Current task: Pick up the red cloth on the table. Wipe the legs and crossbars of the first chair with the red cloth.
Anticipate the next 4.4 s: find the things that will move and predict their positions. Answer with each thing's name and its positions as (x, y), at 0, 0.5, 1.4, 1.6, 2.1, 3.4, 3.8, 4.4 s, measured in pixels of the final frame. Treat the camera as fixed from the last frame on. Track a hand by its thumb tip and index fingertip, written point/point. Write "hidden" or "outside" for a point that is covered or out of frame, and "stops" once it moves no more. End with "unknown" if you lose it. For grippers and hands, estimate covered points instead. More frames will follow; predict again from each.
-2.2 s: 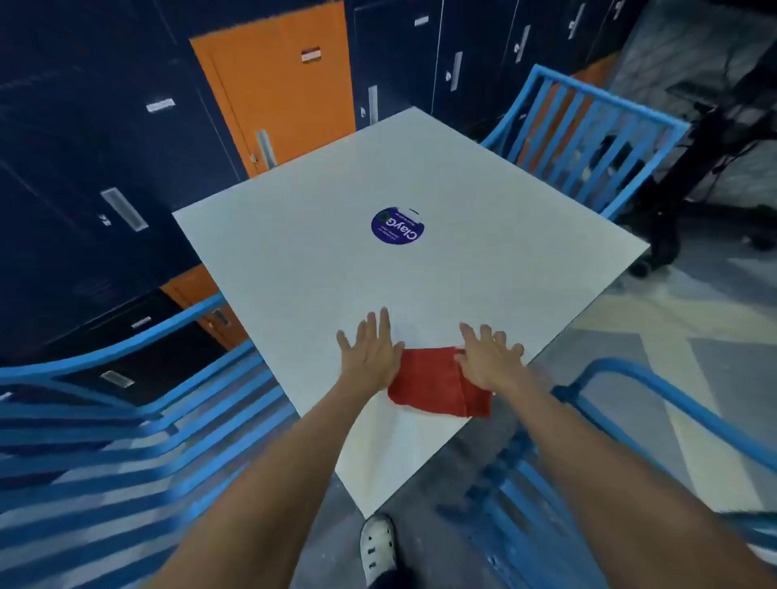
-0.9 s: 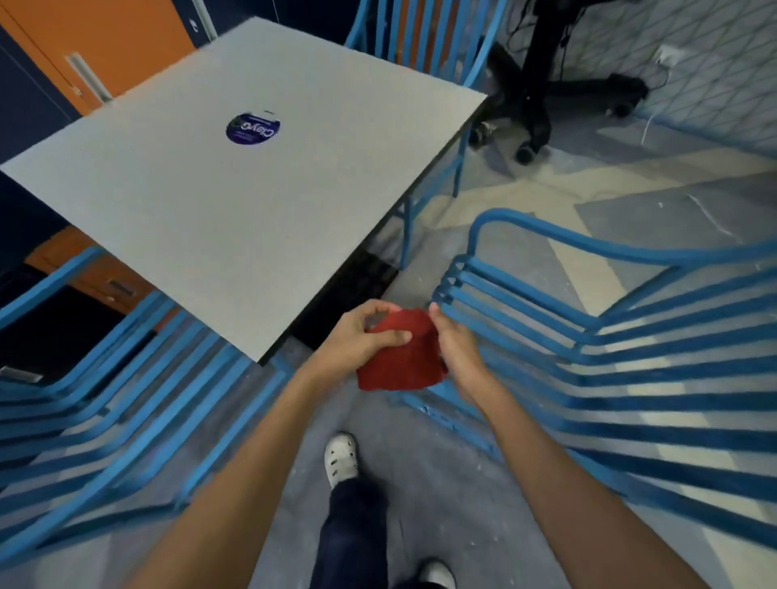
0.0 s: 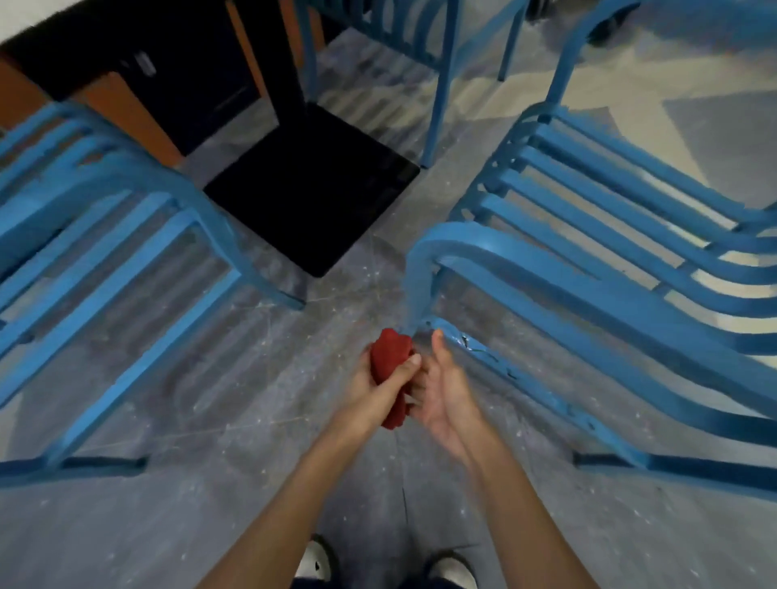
red cloth: (391, 374) (378, 366) (400, 344) (399, 346) (409, 355) (407, 351) (415, 345) (412, 342)
left hand: (416, 355)/(399, 343) (376, 358)/(381, 361) (395, 336)/(397, 334) (395, 338)/(397, 336) (407, 348)/(407, 343) (409, 351)/(404, 339) (422, 351)/(395, 330) (423, 352)/(391, 327)
right hand: (437, 333)/(392, 352) (428, 306)/(427, 287) (405, 302)/(411, 293) stops

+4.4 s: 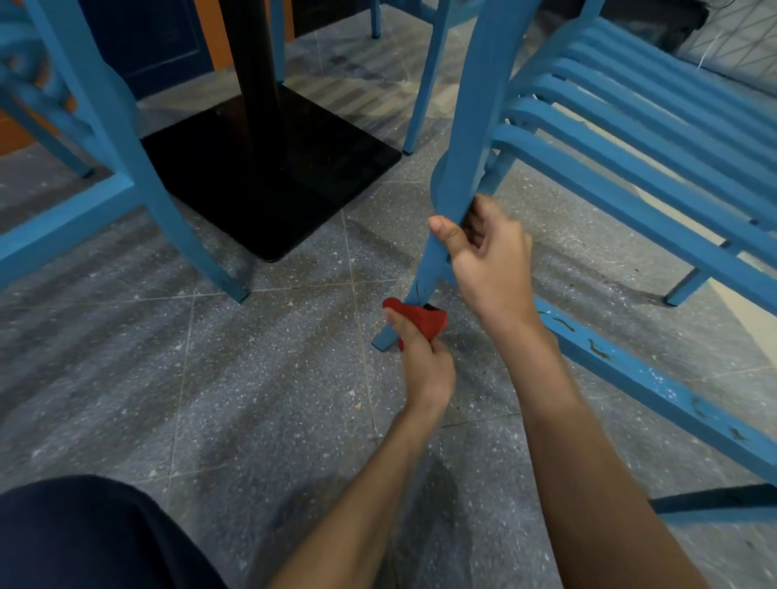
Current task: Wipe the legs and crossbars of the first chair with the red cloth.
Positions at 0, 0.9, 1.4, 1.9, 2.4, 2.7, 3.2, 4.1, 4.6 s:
red cloth: (418, 322) (427, 318) (426, 326) (411, 326) (423, 319) (427, 308) (411, 318) (403, 324) (407, 407)
left hand: (434, 340)/(384, 301) (442, 323)/(395, 296) (409, 311)/(430, 305) (400, 309)/(415, 309) (413, 299)/(430, 295) (419, 287)/(433, 292) (409, 311)/(414, 297) (398, 321)/(401, 303) (421, 373)/(425, 384)
right hand: (432, 213)/(442, 209) (432, 214)/(441, 210) (431, 214)/(441, 211) (431, 215)/(442, 215) (433, 214)/(442, 208) (431, 215)/(441, 206) (430, 214)/(443, 213) (455, 219)/(453, 209) (422, 377)/(416, 365)

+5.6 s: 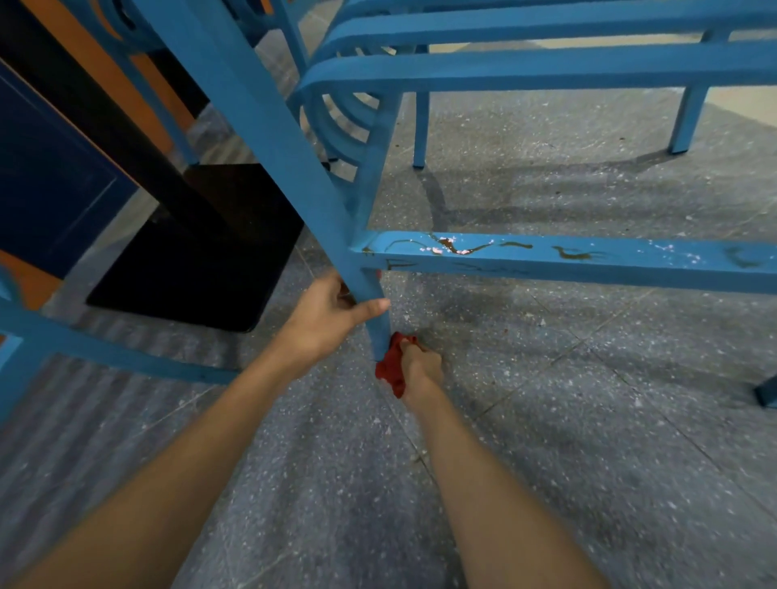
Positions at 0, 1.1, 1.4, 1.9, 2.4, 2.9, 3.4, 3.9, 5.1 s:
red cloth: (393, 363) (394, 352) (391, 369) (392, 354) (380, 348) (386, 340) (382, 336) (372, 348) (373, 328)
left hand: (387, 303)/(380, 281) (387, 306)/(378, 289) (387, 307)/(378, 289) (386, 307)/(380, 287) (387, 307)/(380, 286) (362, 312)/(368, 282) (354, 289)/(359, 258) (349, 267)/(362, 254) (354, 263)/(363, 253)
right hand: (401, 337)/(395, 344) (403, 329)/(396, 340) (401, 343)/(392, 351) (400, 328)/(391, 327) (393, 325)/(383, 325) (395, 312)/(385, 308) (399, 310)/(385, 304) (389, 322)/(397, 310) (376, 303)/(379, 291)

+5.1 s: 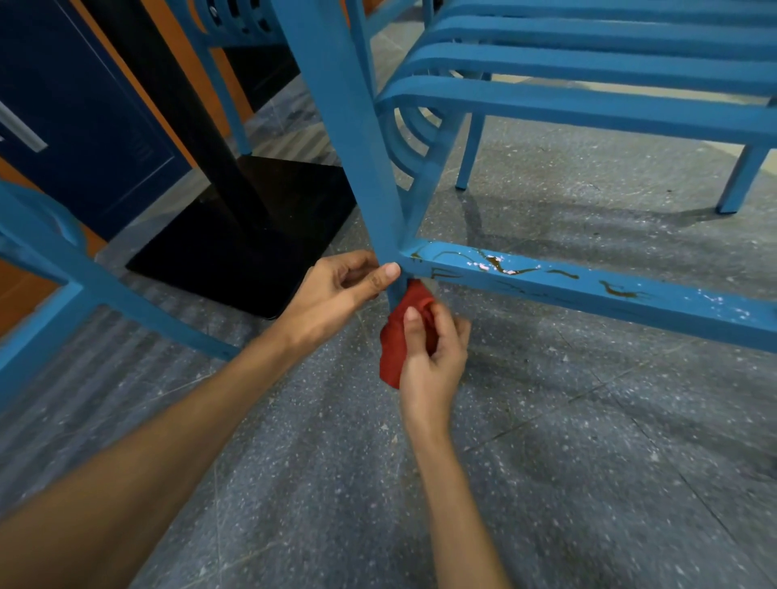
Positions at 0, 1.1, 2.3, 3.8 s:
red cloth: (403, 333) (412, 321) (424, 246) (432, 255)
left hand: (400, 266)/(407, 259) (398, 269)/(407, 256) (396, 194)/(390, 180) (394, 190)/(395, 183)
right hand: (411, 308)/(414, 298) (420, 285)/(415, 278) (425, 237)/(418, 231) (435, 246)/(419, 240)

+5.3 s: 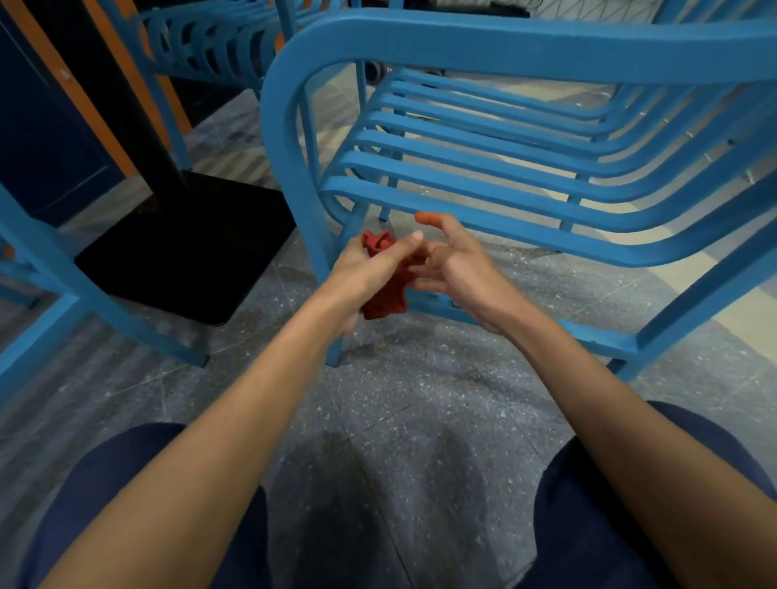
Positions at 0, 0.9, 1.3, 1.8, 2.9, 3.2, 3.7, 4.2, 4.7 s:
red cloth: (387, 277) (409, 288) (435, 295) (451, 294) (449, 288) (441, 302) (468, 306) (494, 312) (499, 304)
left hand: (426, 226)/(397, 244) (407, 283)/(416, 273) (438, 298)/(439, 274) (447, 290)/(455, 278) (440, 287)/(451, 275) (427, 310)/(444, 284) (462, 311)/(474, 285) (491, 318)/(500, 289) (497, 303)/(499, 283)
right hand: (430, 256)/(413, 218) (476, 316)/(475, 301) (486, 313)/(489, 305) (483, 314)/(486, 307) (479, 319)/(483, 312) (502, 329)/(502, 284) (537, 326)/(528, 311) (542, 326)/(530, 317) (532, 328)/(525, 314)

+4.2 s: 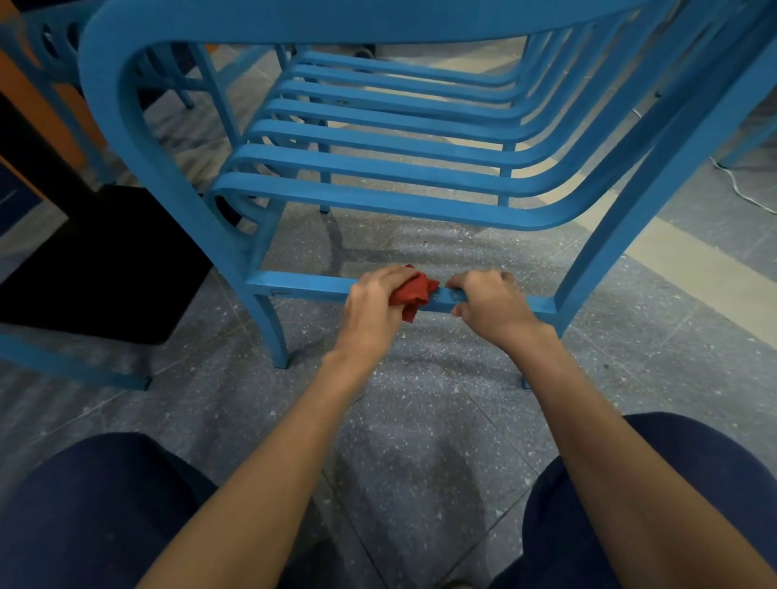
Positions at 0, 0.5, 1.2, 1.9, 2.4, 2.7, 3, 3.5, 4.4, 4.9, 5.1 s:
red cloth: (413, 293) (418, 284) (443, 296) (463, 303) (489, 304) (442, 301) (504, 306) (494, 290) (512, 309) (535, 314) (491, 304)
left hand: (410, 299)/(416, 269) (414, 284)/(416, 263) (441, 305)/(443, 270) (450, 322)/(460, 278) (485, 310)/(490, 273) (438, 301)/(446, 268) (499, 317)/(500, 279) (491, 294)/(481, 269) (494, 320)/(506, 284) (519, 332)/(532, 293) (488, 301)/(489, 276)
right hand: (462, 300)/(452, 293) (454, 303)/(448, 291) (555, 294)/(582, 304) (574, 268)/(590, 263) (572, 267)/(590, 262) (573, 269)/(590, 262) (572, 269)/(590, 262) (572, 272)/(591, 263) (568, 273)/(592, 262) (568, 275)/(590, 264) (568, 276)/(595, 257)

